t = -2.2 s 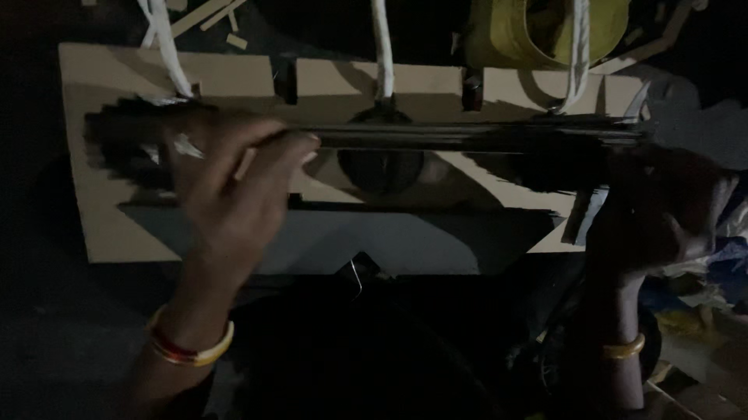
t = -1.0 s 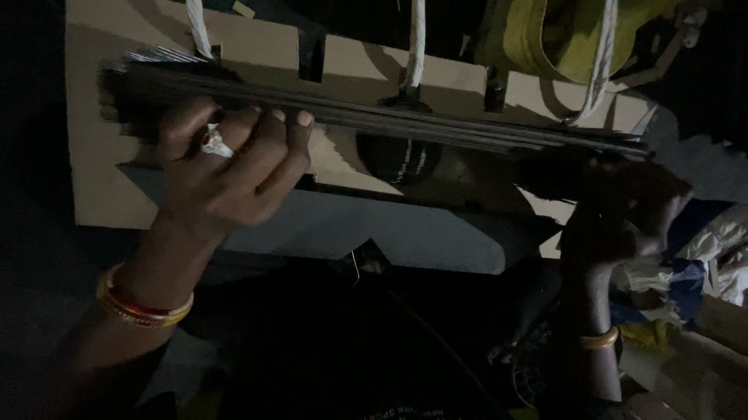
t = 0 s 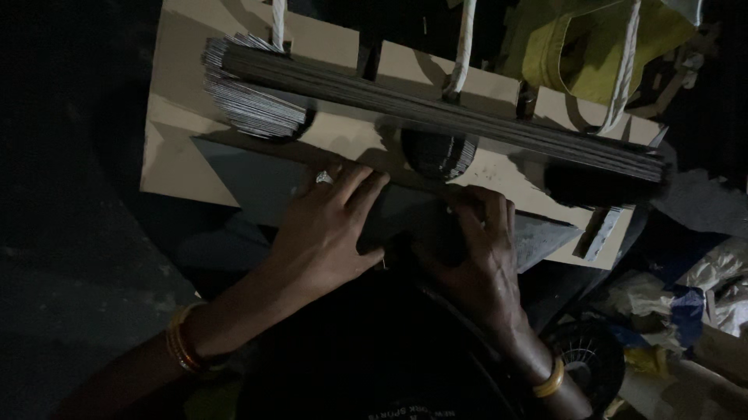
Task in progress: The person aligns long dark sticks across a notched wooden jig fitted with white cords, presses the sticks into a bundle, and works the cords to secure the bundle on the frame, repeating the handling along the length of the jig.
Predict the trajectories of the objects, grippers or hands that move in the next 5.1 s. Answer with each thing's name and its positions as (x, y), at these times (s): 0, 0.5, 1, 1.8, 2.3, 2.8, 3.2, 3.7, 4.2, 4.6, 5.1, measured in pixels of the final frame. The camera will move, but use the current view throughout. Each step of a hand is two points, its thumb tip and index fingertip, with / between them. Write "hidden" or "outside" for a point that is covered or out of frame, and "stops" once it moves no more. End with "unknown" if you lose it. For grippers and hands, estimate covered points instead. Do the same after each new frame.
grey metal lamination strip: (388, 212) (393, 215) (392, 216) (417, 222) (370, 165) (367, 112) (367, 116) (426, 132) stops
left hand: (383, 256)/(377, 178) (376, 256)/(380, 182) (392, 253)/(380, 182) (403, 239)/(418, 200) (215, 129)/(221, 111) (197, 53)/(185, 52) (187, 63)/(176, 64) (194, 103)/(185, 101) (233, 97)/(236, 93) (243, 101)/(243, 101) (281, 122)/(277, 95)
right hand: (418, 248)/(449, 197) (419, 248)/(448, 204) (415, 244)/(446, 192) (493, 235)/(505, 205) (495, 219)/(503, 200) (495, 181)/(506, 164) (496, 167)/(511, 152) (507, 155)/(524, 152) (524, 159)/(521, 157) (526, 163)/(527, 162) (517, 169)/(519, 165)

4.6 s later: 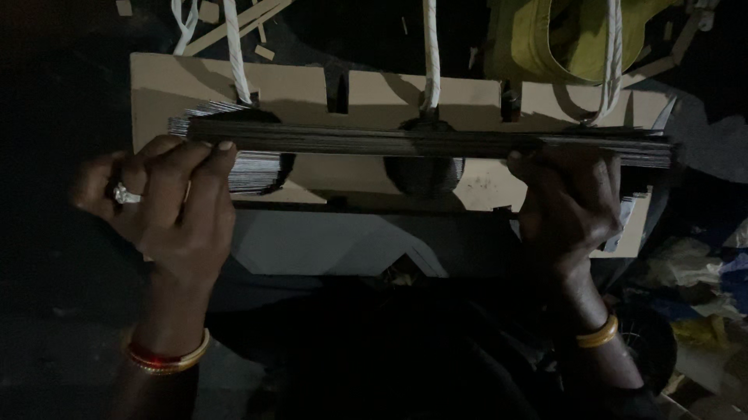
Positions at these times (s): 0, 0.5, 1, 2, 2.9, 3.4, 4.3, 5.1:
grey metal lamination strip: (392, 237) (392, 237) (395, 234) (438, 198) (435, 173) (422, 164) (413, 157) (395, 150)
left hand: (222, 152)/(222, 152) (263, 165)/(252, 142) (391, 269)/(375, 206) (416, 206)/(450, 180) (454, 173)/(493, 146) (424, 171)/(425, 153) (413, 159)/(417, 148) (307, 145)/(315, 144)
right hand: (519, 164)/(519, 163) (510, 170)/(511, 167) (431, 259)/(460, 207) (725, 167)/(701, 169) (733, 174)/(711, 173) (684, 191)/(688, 173) (663, 189)/(663, 178) (615, 165)/(617, 171)

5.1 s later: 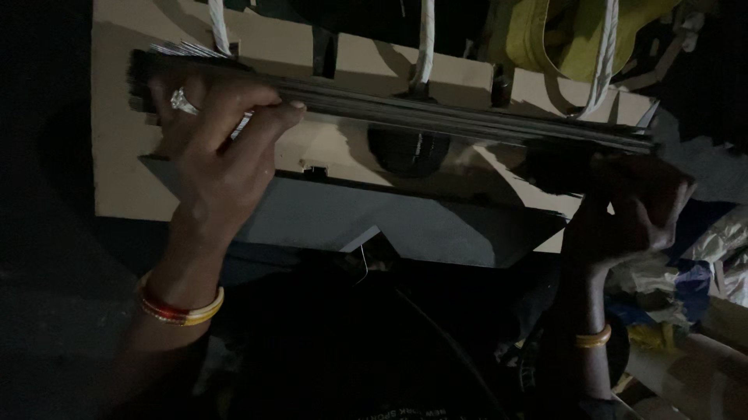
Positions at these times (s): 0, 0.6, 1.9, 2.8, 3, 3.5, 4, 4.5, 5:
grey metal lamination strip: (365, 212) (365, 212) (369, 216) (339, 167) (332, 134) (324, 117) (389, 131) stops
left hand: (286, 109)/(295, 109) (299, 120)/(302, 113) (372, 257)/(355, 178) (179, 156)/(170, 116) (135, 81)/(124, 86) (109, 72)/(108, 78) (147, 116)/(140, 100) (187, 112)/(180, 101) (196, 106)/(203, 98)
right hand: (595, 165)/(596, 171) (597, 176)/(606, 174) (393, 248)/(425, 190) (482, 214)/(488, 197) (481, 196)/(487, 179) (455, 153)/(464, 132) (485, 147)/(503, 145) (478, 142)/(483, 145) (497, 140)/(496, 145)

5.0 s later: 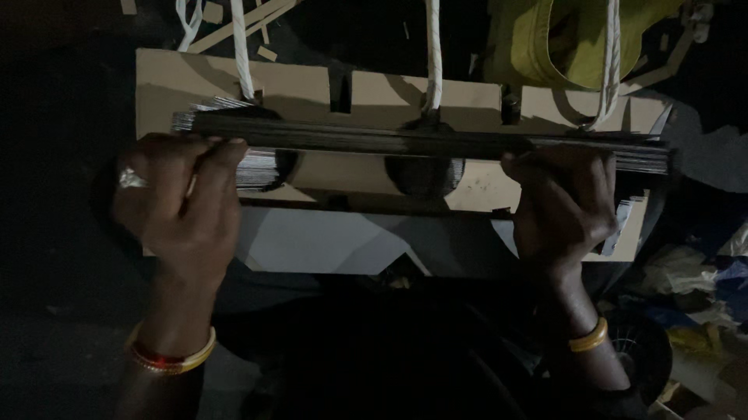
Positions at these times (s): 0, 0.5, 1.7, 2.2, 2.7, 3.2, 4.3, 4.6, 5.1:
grey metal lamination strip: (393, 236) (393, 236) (376, 240) (432, 191) (439, 180) (448, 173) (417, 157) (412, 151) (408, 151)
left hand: (226, 149)/(232, 142) (250, 150)/(252, 144) (368, 274)/(376, 261) (413, 188)/(447, 176) (451, 186)/(474, 163) (481, 176)/(506, 145) (373, 155)/(383, 137) (325, 143)/(334, 147) (324, 163)/(335, 155)
right hand: (512, 157)/(511, 163) (512, 162)/(508, 167) (457, 280)/(467, 257) (727, 178)/(700, 184) (730, 190)/(715, 175) outside/(717, 177) (640, 183)/(646, 183) (624, 173)/(622, 181) (614, 175)/(616, 181)

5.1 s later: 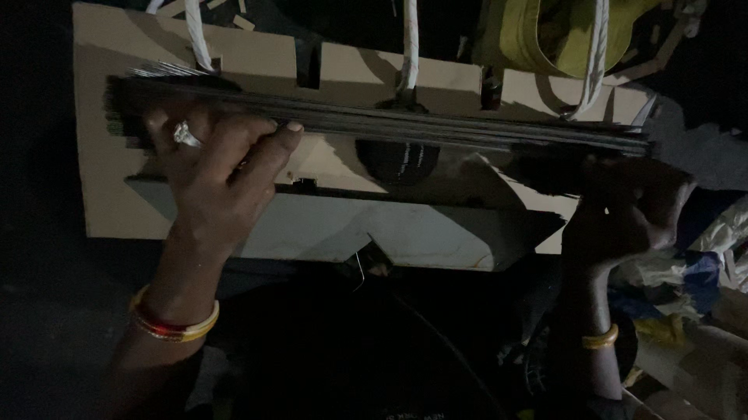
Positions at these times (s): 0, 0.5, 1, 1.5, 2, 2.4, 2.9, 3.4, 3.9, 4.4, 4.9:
grey metal lamination strip: (354, 220) (354, 220) (364, 219) (367, 217) (371, 211) (368, 210) (332, 141) (312, 127) (365, 141) (366, 139) (377, 131)
left hand: (290, 142)/(301, 134) (311, 155)/(318, 135) (353, 265)/(346, 186) (353, 260)/(345, 187) (366, 245)/(367, 191) (293, 217)/(299, 201) (114, 98)/(111, 94) (88, 94)/(88, 98) (117, 140)/(112, 137) (135, 122)/(124, 119) (148, 122)/(149, 121)
right hand: (592, 167)/(593, 173) (565, 181)/(569, 176) (388, 250)/(415, 199) (394, 242)/(420, 195) (436, 249)/(474, 206) (475, 240)/(479, 226) (453, 181)/(458, 175) (448, 161)/(459, 141) (463, 145)/(478, 156) (476, 135)/(483, 147) (476, 134)/(480, 141)

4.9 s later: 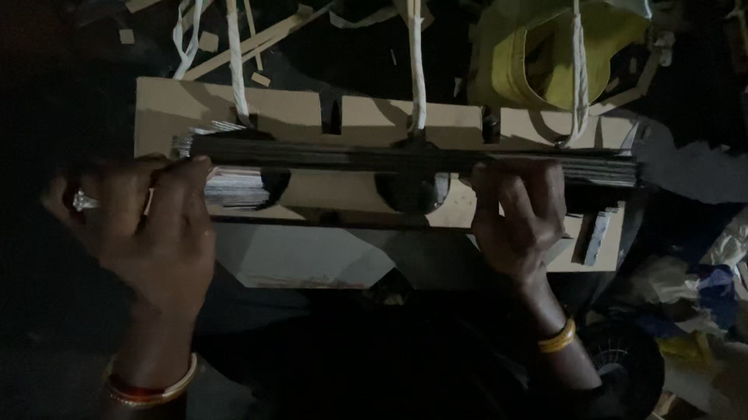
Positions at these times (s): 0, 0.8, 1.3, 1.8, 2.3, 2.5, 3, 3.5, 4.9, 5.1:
grey metal lamination strip: (383, 252) (383, 252) (383, 252) (383, 250) (382, 252) (372, 256) (424, 203) (416, 194) (399, 222) (394, 226)
left hand: (195, 171)/(195, 171) (239, 174)/(246, 167) (282, 186)/(274, 168) (369, 288)/(361, 221) (367, 279)/(371, 249) (326, 276)/(336, 250) (391, 194)/(433, 178) (415, 194)/(442, 173) (403, 210)/(404, 203) (409, 210)/(404, 199)
right hand: (482, 167)/(486, 173) (499, 179)/(496, 184) (493, 192)/(494, 189) (415, 271)/(434, 224) (435, 281)/(460, 245) (539, 289)/(533, 276) (684, 186)/(659, 188) (671, 204)/(673, 197) (647, 223)/(639, 214) (640, 248)/(630, 235)

